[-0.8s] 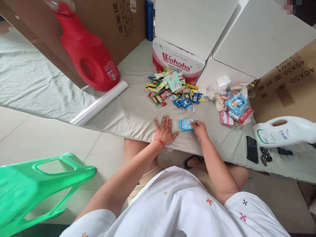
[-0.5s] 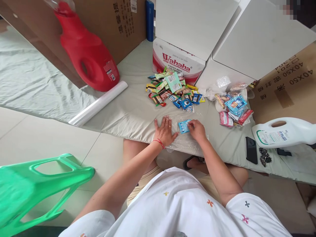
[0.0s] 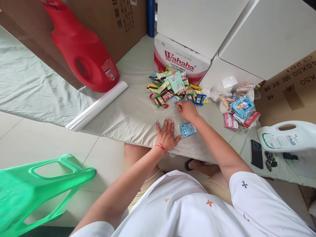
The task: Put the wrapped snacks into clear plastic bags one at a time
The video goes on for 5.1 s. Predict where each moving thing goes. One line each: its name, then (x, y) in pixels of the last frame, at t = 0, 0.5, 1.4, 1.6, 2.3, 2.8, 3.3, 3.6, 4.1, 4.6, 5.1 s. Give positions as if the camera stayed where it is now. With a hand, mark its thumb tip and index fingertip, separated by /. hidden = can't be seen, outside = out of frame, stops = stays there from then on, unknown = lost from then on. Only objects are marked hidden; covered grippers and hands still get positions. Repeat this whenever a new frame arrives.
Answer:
blue snack packet with orange picture: hidden hidden (155, 68) (189, 93) (188, 128) (188, 129) (188, 129) (187, 129) (187, 129) (189, 130) (189, 129)
left hand: (181, 135)/(174, 122) (181, 135)/(174, 122) (180, 135)/(174, 123) (180, 136)/(174, 122) (180, 135)/(173, 121) (180, 135)/(172, 121) (178, 133)/(172, 121) (175, 131)/(167, 118) (161, 128)/(165, 124) (183, 137)/(190, 131) (183, 138)/(190, 133)
right hand: (179, 106)/(176, 106) (172, 96)/(167, 90) (160, 70)/(158, 70) (191, 87)/(191, 86) (193, 124)/(195, 125) (193, 119)/(189, 111) (189, 119)/(187, 120) (188, 132)/(183, 130) (186, 138)/(182, 132) (199, 136)/(193, 134) (203, 120)/(205, 117)

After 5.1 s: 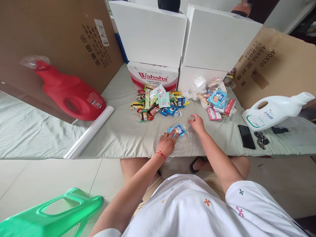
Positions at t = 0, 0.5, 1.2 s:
right hand: (188, 120)/(190, 117) (189, 122)/(190, 119) (186, 140)/(183, 134)

